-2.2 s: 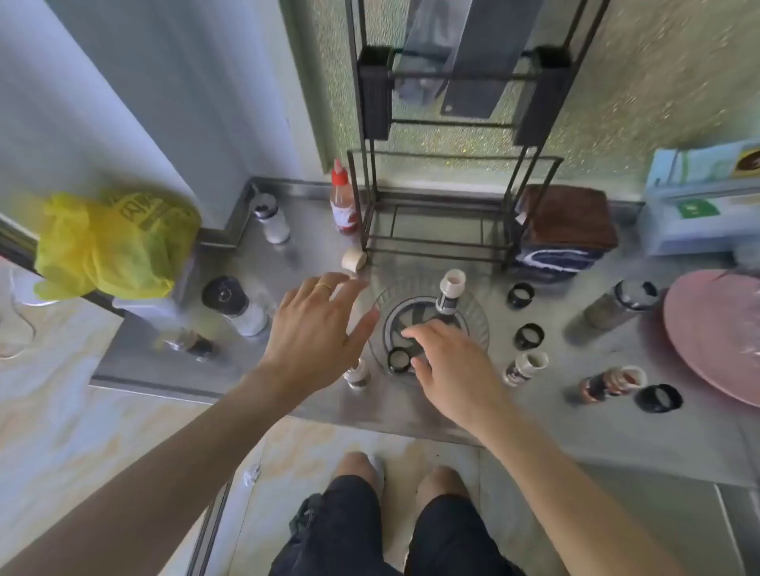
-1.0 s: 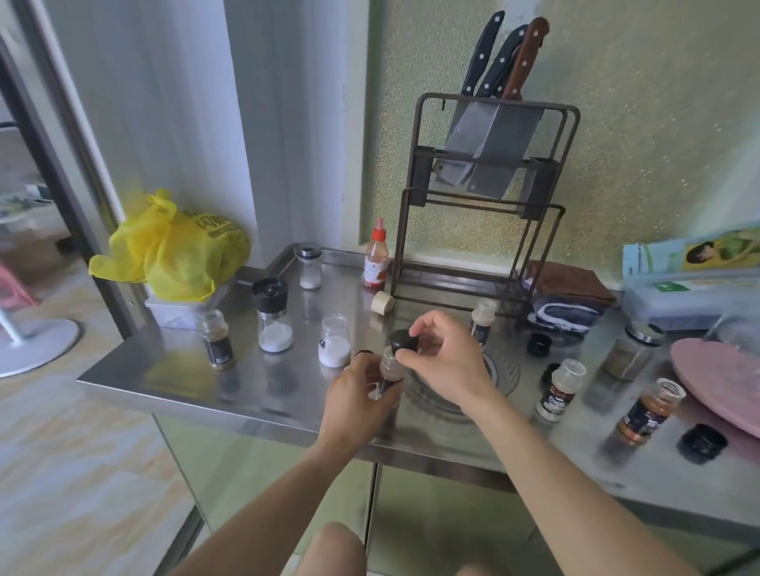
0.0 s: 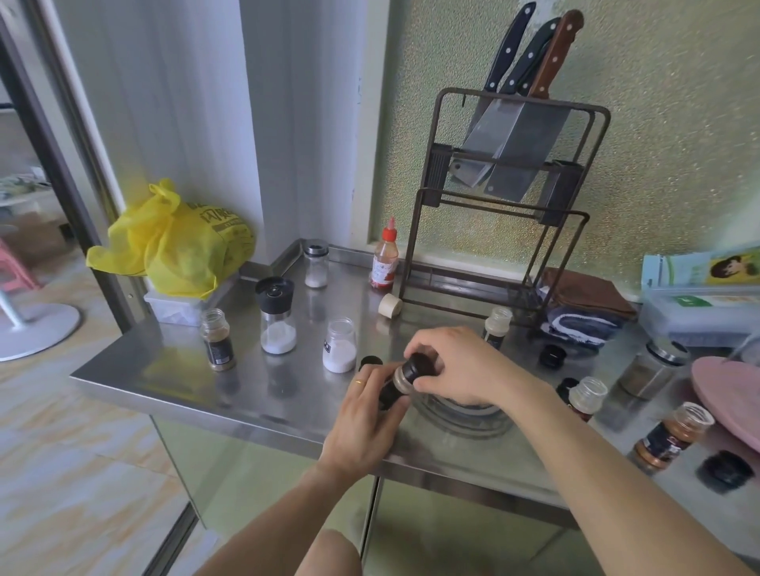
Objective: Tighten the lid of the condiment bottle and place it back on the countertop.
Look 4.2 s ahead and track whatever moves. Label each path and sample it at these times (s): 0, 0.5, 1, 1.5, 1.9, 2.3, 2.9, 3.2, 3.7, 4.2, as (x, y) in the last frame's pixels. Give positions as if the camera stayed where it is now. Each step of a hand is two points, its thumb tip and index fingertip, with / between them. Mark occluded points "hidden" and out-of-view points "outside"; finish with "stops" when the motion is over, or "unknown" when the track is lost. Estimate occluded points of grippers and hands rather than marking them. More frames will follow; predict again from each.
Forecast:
left hand: (408, 395)/(407, 370) (383, 374)/(394, 392) (389, 378)/(399, 376) (391, 381)/(397, 376) (394, 391)/(398, 380) (396, 393)/(398, 380) (400, 399)/(398, 380) (405, 405)/(403, 376) (411, 413)/(402, 388) (258, 349)/(221, 337)
right hand: (412, 384)/(404, 353) (420, 380)/(399, 356) (407, 377)/(402, 353) (403, 374)/(411, 365) (402, 376)/(407, 358) (404, 381)/(405, 359) (392, 382)/(401, 355) (390, 385)/(391, 352) (388, 388)/(393, 355) (362, 361)/(383, 349)

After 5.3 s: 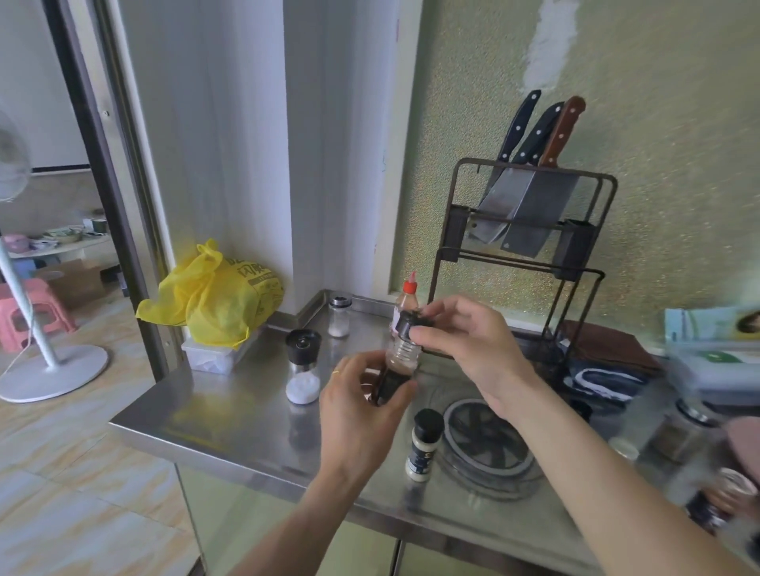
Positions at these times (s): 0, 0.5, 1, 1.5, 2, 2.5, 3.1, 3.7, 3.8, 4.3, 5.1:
brown spice bottle with black label: (397, 367) (431, 387) (424, 387) (419, 393) (413, 394) (399, 404) (340, 434) stops
black bottle cap: (412, 325) (457, 347) (460, 359) (458, 369) (452, 375) (429, 374) (343, 404) stops
white spice bottle with dark red label: (622, 450) (622, 450) (622, 450) (622, 450) (622, 450) (622, 450) (622, 450) (622, 450) (622, 450) (622, 450) (640, 479)
left hand: (415, 384)/(398, 363) (425, 364)/(455, 383) (443, 393)/(437, 374) (442, 398)/(437, 379) (436, 403)/(429, 384) (423, 415)/(407, 395) (359, 431)/(339, 411) (425, 413)/(392, 372) (481, 421)/(458, 381) (648, 498)/(613, 437) (636, 499)/(615, 488)
right hand: (410, 338)/(423, 320) (461, 360)/(449, 329) (460, 370)/(449, 344) (455, 374)/(449, 343) (443, 373)/(444, 351) (425, 387)/(431, 360) (426, 414)/(425, 377) (489, 462)/(493, 422) (521, 475)/(525, 435) outside (750, 489)/(749, 439)

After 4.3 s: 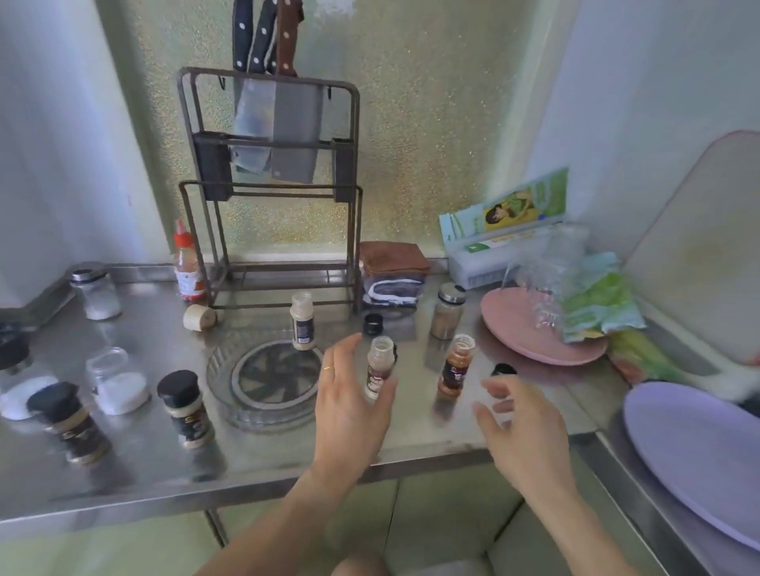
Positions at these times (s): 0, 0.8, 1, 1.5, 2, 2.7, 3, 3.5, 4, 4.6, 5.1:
white spice bottle with dark red label: (379, 367) (388, 367) (385, 368) (383, 375) (384, 376) (384, 373) (385, 381) (385, 375) (372, 382) (374, 388) (374, 388)
black bottle cap: (503, 372) (458, 329) (410, 338) (400, 346) (404, 353) (399, 350) (400, 356) (391, 352) (375, 354) stops
orange-red spice bottle: (456, 366) (456, 366) (456, 366) (456, 366) (456, 366) (456, 366) (456, 366) (456, 366) (456, 366) (447, 370) (435, 380)
left hand: (392, 381)/(362, 339) (398, 383)/(382, 381) (397, 383)/(383, 368) (393, 386)/(386, 357) (392, 388)/(388, 356) (391, 385)/(387, 355) (393, 389)/(387, 359) (391, 386)/(384, 364) (385, 384)/(373, 373) (381, 406)/(351, 374) (446, 421)/(424, 378)
right hand: (476, 407)/(481, 386) (452, 346)/(448, 307) (403, 351)/(407, 327) (389, 360)/(392, 341) (391, 364)/(393, 343) (382, 354)/(397, 346) (378, 361)/(390, 339) (380, 371)/(377, 334) (364, 364)/(380, 352) (444, 338)/(456, 312) (427, 378)/(435, 340)

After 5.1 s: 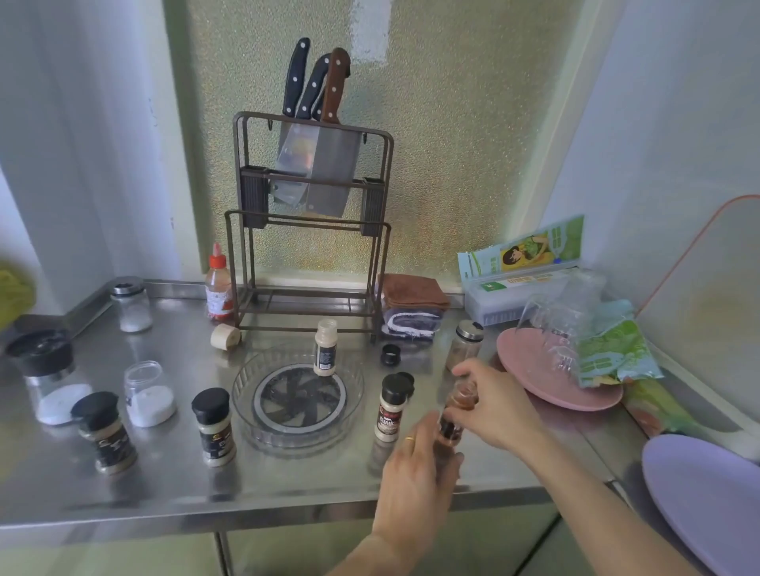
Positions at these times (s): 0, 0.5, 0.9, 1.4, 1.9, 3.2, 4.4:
orange-red spice bottle: (455, 414) (443, 434) (441, 426) (444, 436) (431, 443) (373, 408) (429, 406)
black bottle cap: (406, 380) (406, 380) (425, 363) (456, 403) (456, 408) (400, 375) (435, 374)
left hand: (462, 457)/(441, 412) (456, 452)/(438, 422) (452, 440)/(435, 419) (461, 445)/(445, 428) (448, 452)/(440, 424) (373, 396)/(375, 411) (343, 367)/(319, 347)
right hand: (443, 412)/(452, 375) (435, 377)/(410, 365) (422, 377)/(419, 355) (463, 423)/(438, 392) (451, 427)/(443, 404) (397, 352)/(403, 362) (428, 392)/(429, 365)

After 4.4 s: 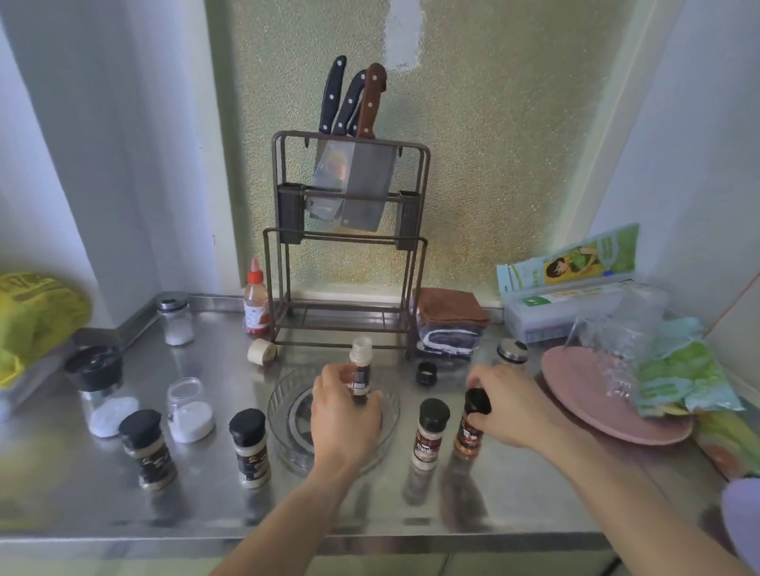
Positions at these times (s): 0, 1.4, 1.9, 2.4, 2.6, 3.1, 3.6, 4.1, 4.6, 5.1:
cream spice bottle with dark label: (360, 368) (374, 360) (353, 381) (346, 388) (343, 391) (367, 390) (429, 387) (422, 401) stops
black bottle cap: (426, 374) (383, 316) (363, 340) (356, 349) (354, 353) (386, 359) (436, 359) (431, 375) stops
clear jar of white powder: (190, 411) (190, 411) (190, 411) (190, 411) (190, 411) (190, 411) (190, 411) (190, 411) (196, 425) (210, 388)
beige jar lid: (261, 353) (261, 353) (261, 353) (261, 353) (261, 353) (261, 353) (261, 353) (256, 350) (250, 347) (243, 344)
left hand: (379, 391)/(355, 368) (369, 346)/(378, 346) (343, 358)/(364, 370) (336, 367)/(354, 376) (332, 370)/(354, 377) (362, 371)/(371, 363) (366, 418)/(378, 393) (244, 364)/(249, 350) (219, 411)/(211, 373) (216, 394)/(196, 360)
right hand: (469, 419)/(469, 389) (394, 336)/(370, 303) (345, 356)/(344, 325) (339, 355)/(333, 325) (341, 362)/(335, 328) (359, 360)/(360, 346) (432, 372)/(426, 354) (367, 352)/(373, 323) (256, 351)/(247, 329) (238, 350)/(239, 326)

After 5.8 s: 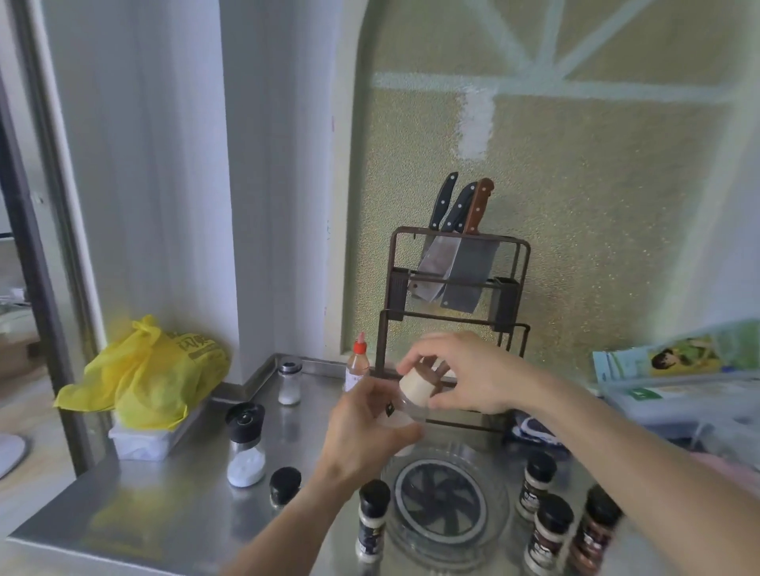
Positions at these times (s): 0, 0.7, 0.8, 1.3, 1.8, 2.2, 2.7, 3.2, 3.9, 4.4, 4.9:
clear jar of white powder: (405, 422) (436, 448) (434, 444) (419, 437) (398, 427) (387, 437) (369, 434) (339, 468) stops
beige jar lid: (419, 384) (458, 397) (456, 394) (443, 391) (418, 383) (407, 395) (380, 391) (364, 417) (347, 444) stops
small glass shaker with metal lid: (290, 382) (290, 382) (290, 382) (290, 382) (290, 382) (290, 382) (290, 382) (290, 382) (290, 382) (290, 389) (300, 371)
left hand: (426, 432)/(401, 395) (453, 433)/(462, 426) (448, 427)/(460, 427) (440, 430)/(438, 406) (420, 423)/(414, 395) (410, 433)/(404, 405) (390, 430)/(373, 403) (353, 457)/(340, 432) (301, 366)/(308, 346) (291, 376)/(303, 362) (303, 356)/(315, 343)
right hand: (428, 406)/(400, 373) (476, 419)/(439, 388) (471, 420)/(439, 387) (423, 397)/(433, 391) (413, 405)/(400, 367) (399, 401)/(399, 375) (361, 393)/(375, 382) (345, 432)/(350, 422) (320, 377)/(333, 353) (342, 366)/(346, 359) (345, 348)/(336, 338)

